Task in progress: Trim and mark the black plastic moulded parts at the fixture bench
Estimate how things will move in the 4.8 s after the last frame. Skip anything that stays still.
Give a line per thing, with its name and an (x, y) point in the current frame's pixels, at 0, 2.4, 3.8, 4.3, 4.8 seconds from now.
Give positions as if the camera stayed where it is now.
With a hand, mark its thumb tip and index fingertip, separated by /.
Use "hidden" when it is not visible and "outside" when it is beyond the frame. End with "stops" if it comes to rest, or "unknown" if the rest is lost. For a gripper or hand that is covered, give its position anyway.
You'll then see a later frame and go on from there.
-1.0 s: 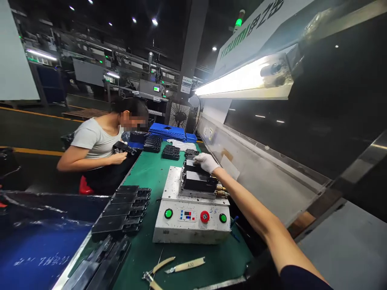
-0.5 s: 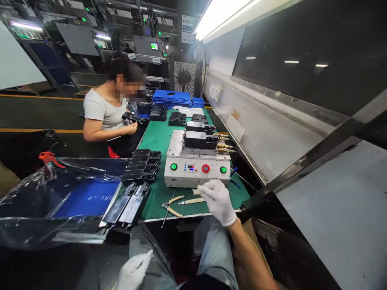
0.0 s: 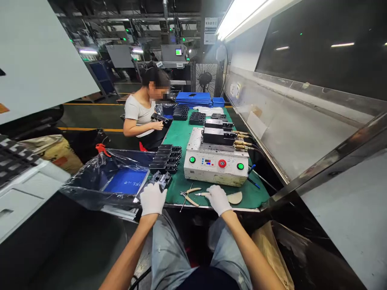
black plastic moulded housing: (147, 186) hidden hidden hidden (188, 231)
trimming knife with cream handle: (205, 194) (190, 226) (225, 195) (192, 211) (194, 212)
right hand: (210, 195)/(209, 193) (194, 223)/(191, 228) (222, 195)/(216, 202) (195, 212)/(188, 222) (197, 213)/(189, 225)

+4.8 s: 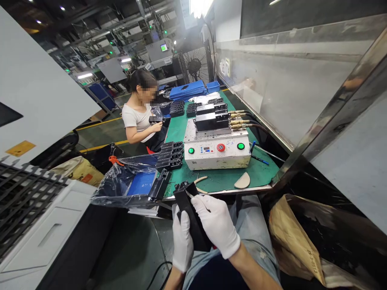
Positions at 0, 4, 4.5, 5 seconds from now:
black plastic moulded housing: (192, 216) (186, 210) (193, 215) (199, 219)
trimming knife with cream handle: (193, 198) (193, 233) (196, 226) (201, 207)
left hand: (184, 210)/(185, 202) (175, 196)/(185, 205) unknown
right hand: (195, 198)/(190, 210) (188, 231)/(203, 241) (191, 225)/(207, 235) (197, 204)/(214, 215)

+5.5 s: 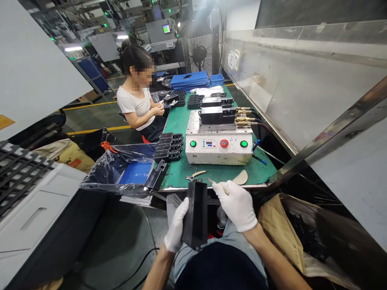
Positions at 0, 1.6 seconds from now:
black plastic moulded housing: (196, 213) (147, 189)
trimming knife with cream handle: (215, 184) (181, 204)
left hand: (187, 195)/(196, 194) (130, 192)/(135, 183)
right hand: (215, 184)/(220, 195) (182, 201)/(186, 215)

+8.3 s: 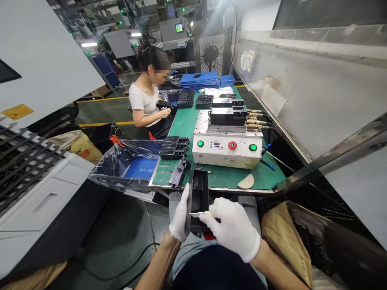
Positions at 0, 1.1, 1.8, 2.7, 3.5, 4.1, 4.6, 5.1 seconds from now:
black plastic moulded housing: (199, 200) (192, 216) (212, 212) (213, 215) (209, 213) (208, 211) (186, 191) (183, 189)
trimming knife with cream handle: (204, 213) (228, 169) stops
blue marker pen: (266, 149) (268, 148) (254, 183) (242, 184) (232, 204) (223, 209) (198, 244) (209, 234)
left hand: (190, 184)/(204, 190) (190, 210)/(199, 213) (218, 228)/(211, 211) (214, 232)/(210, 213) (215, 227)/(210, 211) (214, 224)/(209, 207) (186, 185)/(183, 181) (184, 182)/(183, 180)
right hand: (202, 211)/(214, 222) (261, 150)/(272, 149) (241, 167)/(238, 183) (229, 169)/(226, 184) (223, 190)/(219, 205) (216, 198)/(215, 211) (202, 241)/(192, 234) (209, 230)/(201, 223)

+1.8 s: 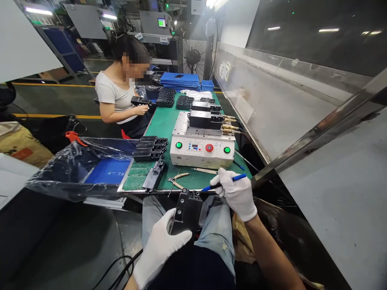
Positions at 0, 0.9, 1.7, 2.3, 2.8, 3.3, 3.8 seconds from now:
black plastic moulded housing: (187, 213) (188, 217) (184, 214) (183, 213) (161, 194) (158, 192) (149, 188)
blue marker pen: (225, 183) (214, 185) (204, 205) (196, 211) (169, 249) (181, 237) (189, 228)
left hand: (192, 229)/(186, 213) (188, 234)/(185, 214) (189, 228)/(185, 212) (189, 225)/(184, 209) (161, 188)/(159, 184) (159, 185)/(158, 183) (133, 182)/(152, 179)
right hand: (214, 168)/(212, 184) (203, 171)/(201, 185) (197, 191)/(192, 207) (190, 200)/(189, 212) (175, 244)/(164, 239) (183, 233)/(174, 226) (190, 225)/(181, 220)

